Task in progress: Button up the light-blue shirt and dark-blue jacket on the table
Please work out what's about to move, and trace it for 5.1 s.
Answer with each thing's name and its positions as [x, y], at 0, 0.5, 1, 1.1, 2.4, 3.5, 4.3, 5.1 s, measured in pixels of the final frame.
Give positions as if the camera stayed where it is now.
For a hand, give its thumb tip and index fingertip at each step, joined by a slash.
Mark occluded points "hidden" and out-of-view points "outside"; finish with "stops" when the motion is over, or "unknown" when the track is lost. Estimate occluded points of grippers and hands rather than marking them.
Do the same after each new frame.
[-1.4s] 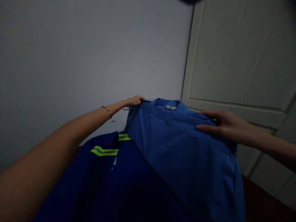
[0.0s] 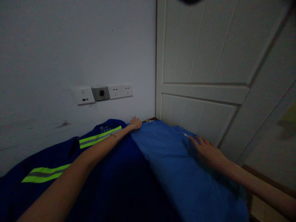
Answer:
light-blue shirt: [190, 173] [165, 151] stops
dark-blue jacket with reflective stripes: [109, 185] [109, 185] [109, 185] [109, 185] [106, 189] [105, 196] [104, 195] [99, 198]
left hand: [142, 122]/[138, 119] [140, 134]/[138, 129] [115, 139]/[114, 134] [103, 145]/[102, 139] [64, 171]/[70, 160] [64, 180]/[67, 178] [64, 183]/[65, 180] [52, 181]/[53, 178]
right hand: [198, 152]/[188, 137] [152, 192]/[145, 169] [137, 182]/[135, 164] [124, 184]/[122, 167] [86, 156]/[83, 156] [84, 157]/[83, 156] [80, 160]/[82, 157] [78, 155]/[80, 154]

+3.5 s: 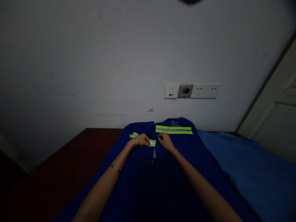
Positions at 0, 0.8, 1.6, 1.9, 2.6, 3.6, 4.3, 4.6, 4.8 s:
left hand: [150, 147]/[150, 146] [152, 148]/[150, 147] [147, 143]/[146, 142] [149, 144]/[148, 142] [151, 138]/[152, 138] [159, 140]/[158, 142] [162, 139]/[162, 140] stops
right hand: [159, 137]/[157, 136] [156, 138]/[156, 136] [156, 134]/[156, 133] [162, 133]/[160, 133] [170, 133]/[168, 133] [167, 135]/[165, 135] [166, 136]/[164, 137] stops

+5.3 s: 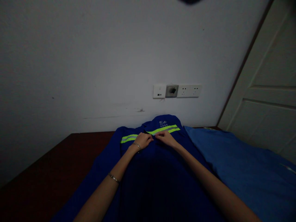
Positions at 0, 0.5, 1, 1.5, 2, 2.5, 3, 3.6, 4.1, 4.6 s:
left hand: [153, 140]/[152, 141] [153, 140]/[152, 141] [153, 139]/[152, 141] [153, 140]/[152, 141] [152, 139]/[153, 141] [148, 136]/[148, 137] [154, 137]/[149, 141] [151, 139]/[149, 143] [151, 139]/[150, 142] [148, 135]/[147, 136]

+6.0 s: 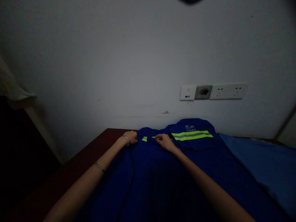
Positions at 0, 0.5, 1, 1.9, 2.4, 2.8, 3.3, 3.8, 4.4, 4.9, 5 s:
left hand: [137, 142]/[135, 142] [157, 151]/[155, 150] [159, 148]/[156, 151] [156, 141]/[155, 140] [155, 140]/[155, 139] [155, 140]/[155, 140] [155, 141]/[156, 141] [154, 141]/[156, 141] [154, 140]/[152, 141] [156, 139]/[155, 145] [155, 140]/[155, 144]
right hand: [157, 139]/[154, 139] [160, 142]/[157, 137] [161, 138]/[158, 134] [160, 133]/[158, 128] [158, 135]/[156, 131] [158, 137]/[156, 133] [159, 139]/[157, 132] [157, 140]/[155, 132] [157, 140]/[155, 133] stops

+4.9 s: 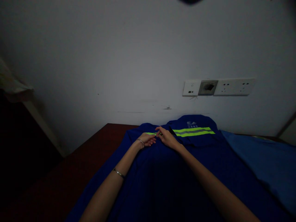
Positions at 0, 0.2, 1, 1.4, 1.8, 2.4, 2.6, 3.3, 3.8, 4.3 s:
left hand: [157, 135]/[156, 140] [156, 136]/[156, 139] [155, 140]/[155, 141] [157, 141]/[156, 142] [157, 138]/[157, 138] [156, 136]/[157, 136] [156, 135]/[157, 135] [156, 136]/[157, 137] [156, 138]/[157, 139] [157, 133]/[156, 133]
right hand: [160, 136]/[155, 130] [159, 136]/[155, 131] [157, 140]/[157, 138] [160, 134]/[158, 134] [160, 133]/[159, 131] [160, 132]/[157, 131] [160, 132]/[158, 131] [160, 135]/[159, 135] stops

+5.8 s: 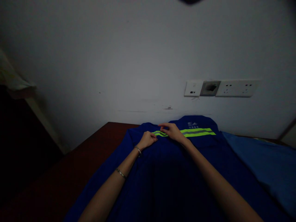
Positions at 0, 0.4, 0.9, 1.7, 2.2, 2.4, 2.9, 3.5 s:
dark-blue jacket with reflective stripes: [170, 171] [171, 172] [170, 172] [170, 172] [170, 173] [170, 174] [173, 178] [185, 174]
left hand: [157, 140]/[157, 140] [156, 140]/[158, 141] [157, 140]/[158, 141] [157, 139]/[156, 141] [155, 139]/[157, 140] [155, 138]/[156, 138] [169, 130]/[170, 129] [201, 146]/[201, 143]
right hand: [161, 131]/[157, 127] [160, 136]/[153, 131] [160, 137]/[154, 131] [160, 136]/[156, 131] [160, 137]/[158, 132] [160, 132]/[159, 128] [201, 122]/[198, 120] [217, 134]/[212, 133]

